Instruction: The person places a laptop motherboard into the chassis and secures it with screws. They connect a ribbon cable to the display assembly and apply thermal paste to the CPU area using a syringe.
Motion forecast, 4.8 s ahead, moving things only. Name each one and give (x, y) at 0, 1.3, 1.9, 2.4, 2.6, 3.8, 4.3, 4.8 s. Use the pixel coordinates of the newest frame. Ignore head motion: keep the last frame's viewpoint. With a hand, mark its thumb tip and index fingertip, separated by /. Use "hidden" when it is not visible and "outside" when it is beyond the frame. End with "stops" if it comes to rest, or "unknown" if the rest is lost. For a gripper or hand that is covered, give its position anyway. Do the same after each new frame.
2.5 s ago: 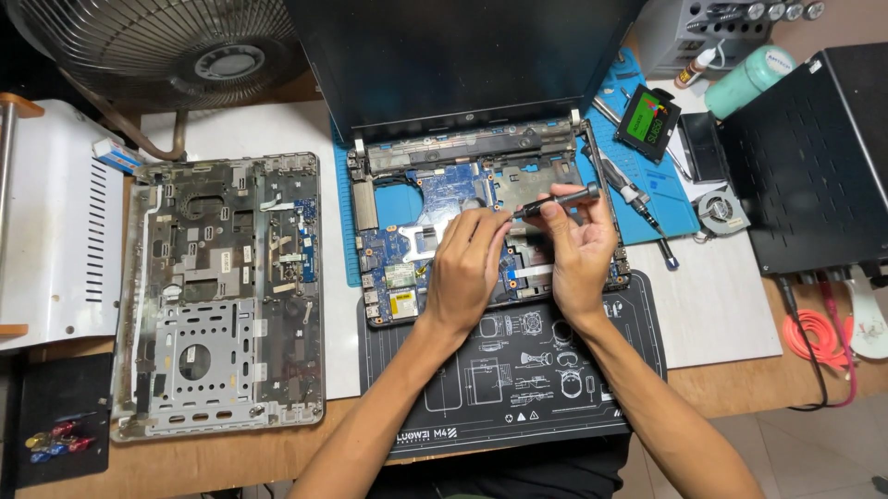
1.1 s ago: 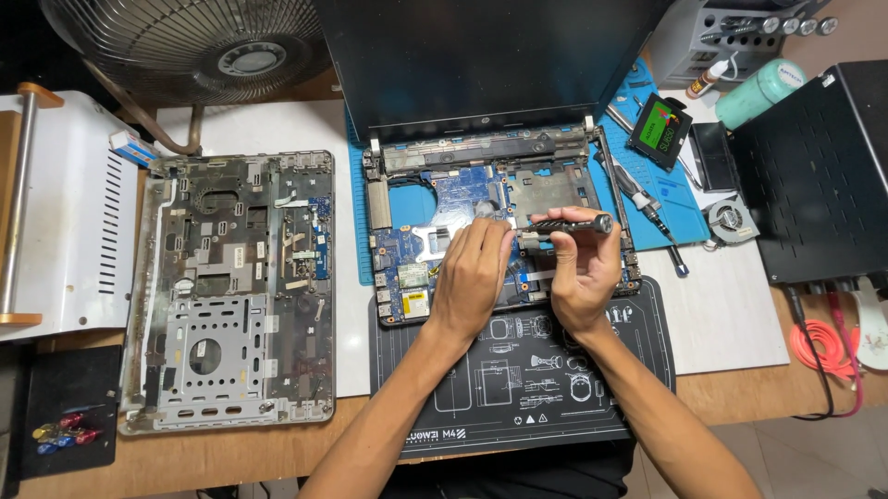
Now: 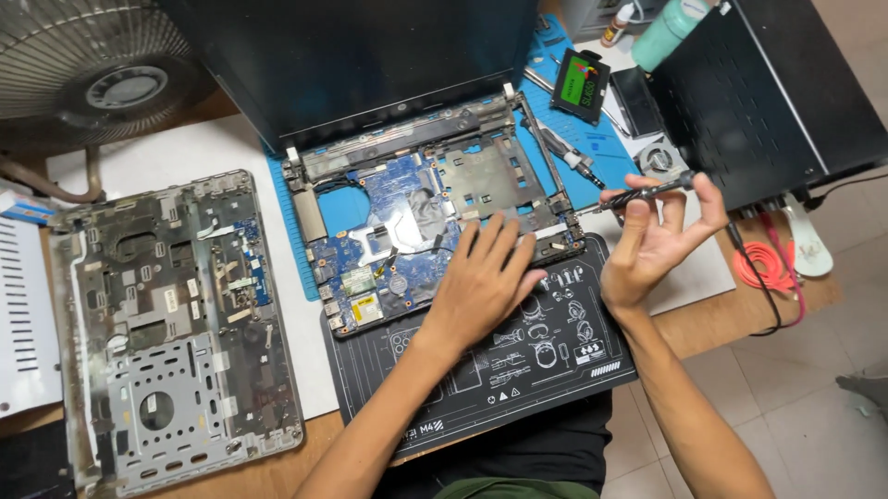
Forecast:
black precision screwdriver with silver cap: (647, 191) (617, 214) (618, 205) (619, 205) (614, 207) (616, 210) (615, 213) (610, 226)
left hand: (544, 272)/(530, 236) (587, 284)/(585, 237) (587, 281)/(585, 236) (587, 281)/(585, 236) (587, 282)/(586, 236) (586, 279)/(586, 235) (586, 278)/(587, 237) (467, 270)/(471, 252)
right hand: (643, 196)/(698, 180) (600, 215)/(642, 209) (611, 209)/(643, 196) (602, 212)/(643, 201) (608, 212)/(642, 202) (604, 212)/(645, 203) (600, 212)/(640, 204) (604, 233)/(626, 206)

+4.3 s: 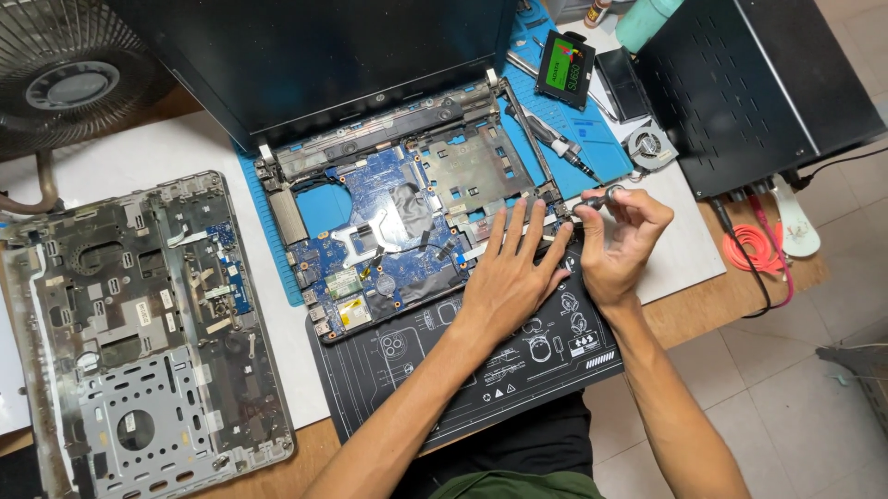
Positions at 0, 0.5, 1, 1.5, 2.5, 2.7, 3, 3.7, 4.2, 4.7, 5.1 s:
black precision screwdriver with silver cap: (597, 202) (592, 215) (604, 150) (610, 147) hidden hidden hidden (618, 165) stops
metal tweezers: (523, 65) (523, 65) (523, 65) (523, 65) (523, 65) (508, 62) (526, 10) (519, 273) (523, 326) (515, 324) (508, 318)
black SSD with green label: (565, 67) (565, 67) (565, 67) (565, 67) (548, 76) (551, 71) (557, 64) stops
left hand: (570, 268)/(569, 226) (448, 266)/(452, 246) (435, 278)/(441, 262) (438, 277)/(444, 264) (444, 284)/(439, 263) (443, 285)/(440, 265) stops
right hand: (582, 201)/(622, 192) (586, 222)/(609, 194) (590, 154)/(581, 147) (612, 170)/(600, 152) (530, 65)/(532, 56) (512, 64)/(518, 61) (536, 3)/(542, 24) (531, 278)/(513, 286) (517, 310)/(495, 310) (506, 310)/(491, 318) (498, 301)/(483, 308)

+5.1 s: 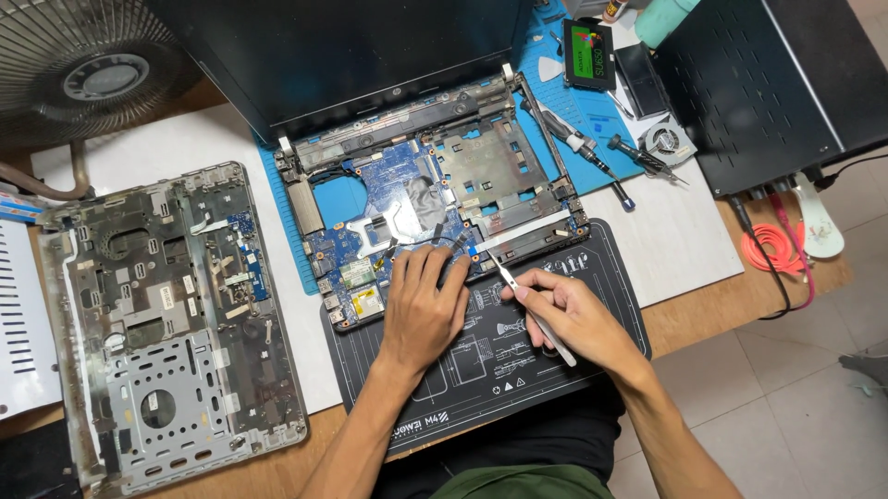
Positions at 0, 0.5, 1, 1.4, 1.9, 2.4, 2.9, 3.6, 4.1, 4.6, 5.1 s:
metal tweezers: (531, 309) (531, 301) (518, 289) (511, 283) (506, 279) stops

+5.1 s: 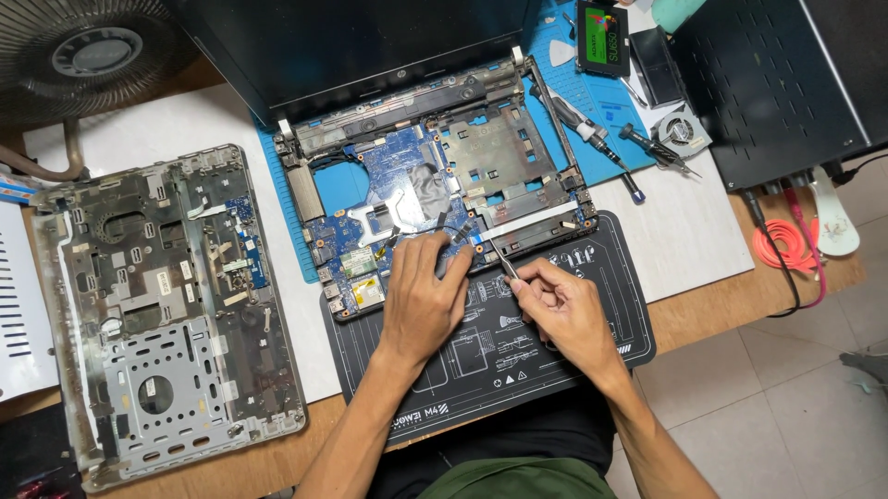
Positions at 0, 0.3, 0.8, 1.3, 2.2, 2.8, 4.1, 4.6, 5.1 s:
metal tweezers: (509, 270) (511, 270) (510, 270) (509, 271) (564, 213) (562, 57) (545, 87) stops
left hand: (461, 266)/(468, 253) (458, 265)/(467, 254) (459, 266)/(466, 254) (459, 265)/(468, 252) (458, 265)/(469, 247) (445, 256)/(450, 244) (424, 243)/(427, 239) (413, 241)/(416, 236) (416, 245)/(421, 242)
right hand: (517, 287)/(509, 287) (518, 288)/(510, 287) (518, 289)/(510, 288) (516, 289)/(510, 288) (575, 241)/(566, 235) (571, 74)/(571, 60) (486, 131)/(481, 128) (421, 208)/(412, 197) (421, 206)/(416, 195)

